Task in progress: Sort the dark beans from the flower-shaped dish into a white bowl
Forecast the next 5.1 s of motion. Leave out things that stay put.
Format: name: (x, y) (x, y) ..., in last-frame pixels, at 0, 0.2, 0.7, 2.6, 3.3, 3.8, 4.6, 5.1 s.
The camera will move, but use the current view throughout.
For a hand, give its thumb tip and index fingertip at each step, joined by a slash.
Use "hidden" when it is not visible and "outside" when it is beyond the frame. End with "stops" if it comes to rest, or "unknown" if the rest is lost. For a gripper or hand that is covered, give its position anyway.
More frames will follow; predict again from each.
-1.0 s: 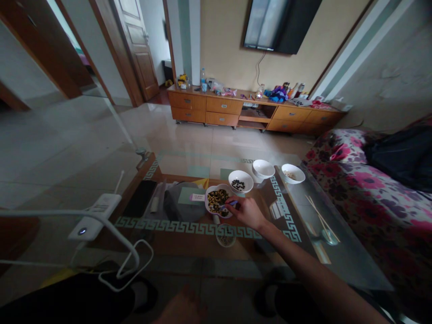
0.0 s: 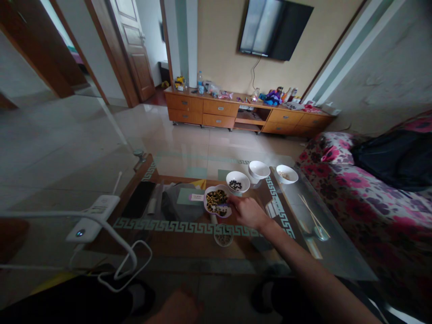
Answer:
small purple spoon: (225, 202) (229, 197) (220, 211) (219, 209) (221, 210) (241, 185) (247, 180) (250, 176)
left hand: (190, 319)/(195, 314) (188, 314)/(195, 309) (192, 317)/(197, 309) (190, 313)/(196, 308) (190, 314)/(196, 310) (195, 310)/(197, 305) (192, 192)/(195, 188) (232, 242)/(239, 222)
right hand: (232, 207)/(227, 204) (237, 202)/(234, 202) (224, 211)/(222, 210) (222, 210)/(220, 209) (224, 210)/(223, 213) (244, 188)/(242, 187) (254, 181)/(250, 181) (255, 182)/(248, 175)

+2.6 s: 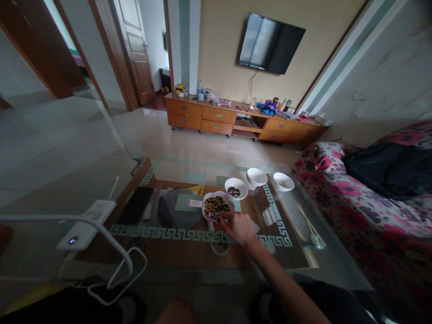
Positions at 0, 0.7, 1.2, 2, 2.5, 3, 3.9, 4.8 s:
small purple spoon: (218, 216) (220, 217) (239, 192) (245, 188) (248, 183) (246, 185) (243, 187) (225, 205)
left hand: outside/(191, 323) outside outside/(192, 320) (191, 199)/(194, 195) (230, 251)/(237, 230) (233, 229)/(233, 229) (192, 207)/(191, 202) (198, 206)/(192, 210)
right hand: (221, 217)/(219, 216) (222, 218)/(221, 221) (243, 195)/(240, 194) (252, 188)/(248, 188) (253, 190)/(247, 182) unknown

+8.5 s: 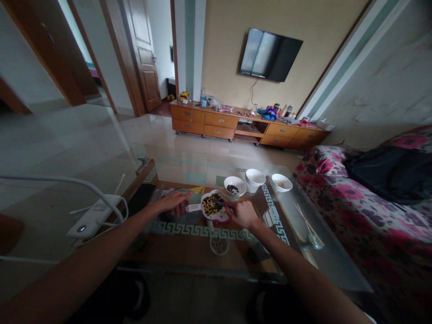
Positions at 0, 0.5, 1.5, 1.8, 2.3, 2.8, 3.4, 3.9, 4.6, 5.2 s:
small purple spoon: (223, 205) (240, 189) (217, 203) (215, 205) (215, 206) (216, 207) (216, 206) (239, 186) (229, 194) (214, 205)
right hand: (227, 207)/(225, 205) (245, 194)/(244, 191) (220, 207)/(218, 205) (218, 208)/(215, 206) (217, 209)/(214, 207) (216, 210)/(215, 206) (219, 209)/(218, 209) (243, 191)/(243, 189) (233, 198)/(231, 193) (217, 209)/(215, 206)

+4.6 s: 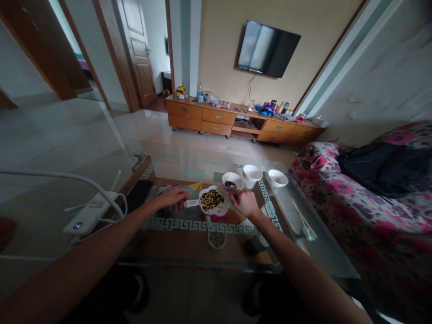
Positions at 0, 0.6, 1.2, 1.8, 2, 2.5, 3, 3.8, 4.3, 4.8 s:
small purple spoon: (227, 190) (211, 201) (211, 201) (215, 196) (221, 190) (239, 179) (216, 200) stops
right hand: (230, 193)/(228, 189) (215, 204)/(213, 202) (214, 205)/(214, 205) (217, 201)/(216, 200) (225, 194)/(223, 189) (243, 185)/(242, 181) (219, 203)/(216, 199) (216, 207)/(215, 205) stops

